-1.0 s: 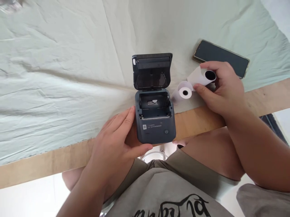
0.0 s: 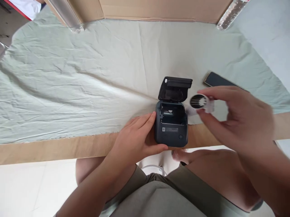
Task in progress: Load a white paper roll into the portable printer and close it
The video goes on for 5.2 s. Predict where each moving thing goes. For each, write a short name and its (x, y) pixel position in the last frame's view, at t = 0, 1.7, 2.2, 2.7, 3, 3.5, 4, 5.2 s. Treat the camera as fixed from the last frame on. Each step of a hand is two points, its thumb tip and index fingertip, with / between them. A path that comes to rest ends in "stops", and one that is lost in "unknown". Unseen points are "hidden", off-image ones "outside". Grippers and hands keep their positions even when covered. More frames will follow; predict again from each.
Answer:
white paper roll with wide black core: (200, 103) hidden hidden hidden hidden hidden hidden (173, 115)
left hand: (167, 145)/(156, 112) (172, 129)/(161, 100) (171, 146)/(167, 119) (169, 146)/(163, 112) (171, 148)/(159, 111) (169, 145)/(160, 113) (166, 145)/(158, 111) (166, 138)/(158, 113)

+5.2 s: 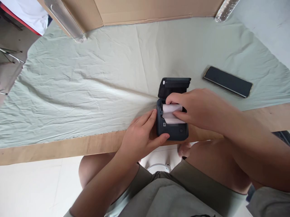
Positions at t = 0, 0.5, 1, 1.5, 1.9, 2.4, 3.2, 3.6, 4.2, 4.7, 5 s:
white paper roll with wide black core: (172, 110) (225, 80) (214, 91) stops
white paper roll with narrow core: (196, 102) (196, 102) (196, 102) (194, 104) (192, 103) (193, 104) (194, 104) (195, 104) (195, 103) (172, 106) (172, 112)
right hand: (178, 110)/(173, 108) (215, 80)/(215, 83) (212, 94)/(220, 81) (190, 108)/(188, 105) (188, 112)/(187, 98) (189, 113)/(189, 93) (187, 112)/(185, 99) (190, 110)/(188, 99) (189, 109)/(188, 98) (176, 106)/(175, 109) (174, 113)/(179, 121)

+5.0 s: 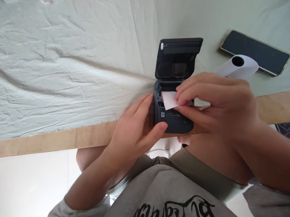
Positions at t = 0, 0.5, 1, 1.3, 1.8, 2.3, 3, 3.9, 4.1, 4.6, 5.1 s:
white paper roll with narrow core: (172, 99) (172, 103) (176, 113) hidden hidden hidden hidden hidden hidden hidden hidden
left hand: (166, 122)/(155, 96) (165, 111)/(155, 89) (166, 112)/(156, 89) (174, 119)/(158, 87) (170, 122)/(163, 98) (174, 133)/(156, 92) (175, 135)/(155, 92) (147, 111)/(144, 96) (147, 109)/(144, 96) (141, 108)/(140, 118) (147, 118)/(138, 135)
right hand: (174, 101)/(182, 112) (189, 99)/(190, 84) (202, 86)/(196, 67) (180, 99)/(175, 83) (178, 101)/(171, 85) (191, 100)/(179, 78) (190, 101)/(180, 78) (190, 100)/(179, 82) stops

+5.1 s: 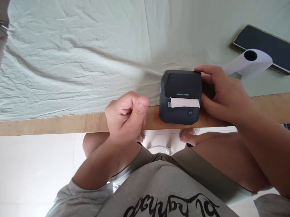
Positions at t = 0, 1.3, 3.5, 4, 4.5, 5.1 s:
white paper roll with wide black core: (243, 61) (243, 61) (243, 61) (243, 61) (243, 61) (247, 67)
left hand: (158, 97)/(146, 118) (180, 126)/(167, 87) (172, 117)/(161, 86) (170, 116)/(163, 86) (168, 116)/(162, 86) (171, 116)/(162, 87)
right hand: (198, 94)/(190, 73) (198, 99)/(192, 63) unknown

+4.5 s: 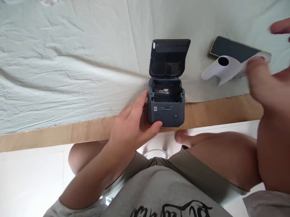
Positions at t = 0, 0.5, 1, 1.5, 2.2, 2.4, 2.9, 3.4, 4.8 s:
white paper roll with wide black core: (217, 67) (221, 72) (196, 76) (183, 80) (161, 86) (160, 87) (168, 95) (168, 105) hidden
left hand: (157, 121)/(149, 92) (159, 121)/(149, 92) (159, 121)/(146, 91) (160, 121)/(149, 91) (162, 125)/(153, 89) (158, 121)/(150, 88) (159, 105)/(154, 81) (162, 107)/(150, 83) (169, 130)/(150, 89)
right hand: (233, 61)/(250, 33) (200, 78)/(204, 56) (191, 84)/(186, 67) unknown

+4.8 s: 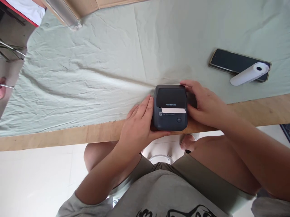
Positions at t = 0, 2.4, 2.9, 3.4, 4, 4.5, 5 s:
white paper roll with wide black core: hidden (212, 80) (203, 78) (203, 78) (203, 78) (203, 78) hidden
white paper roll with narrow core: (249, 74) (249, 74) (249, 74) (235, 81) (219, 89) (222, 90) (198, 88)
left hand: (174, 133)/(156, 96) (166, 124)/(155, 98) (165, 123)/(157, 97) stops
right hand: (184, 104)/(175, 86) (193, 85)/(201, 84) unknown

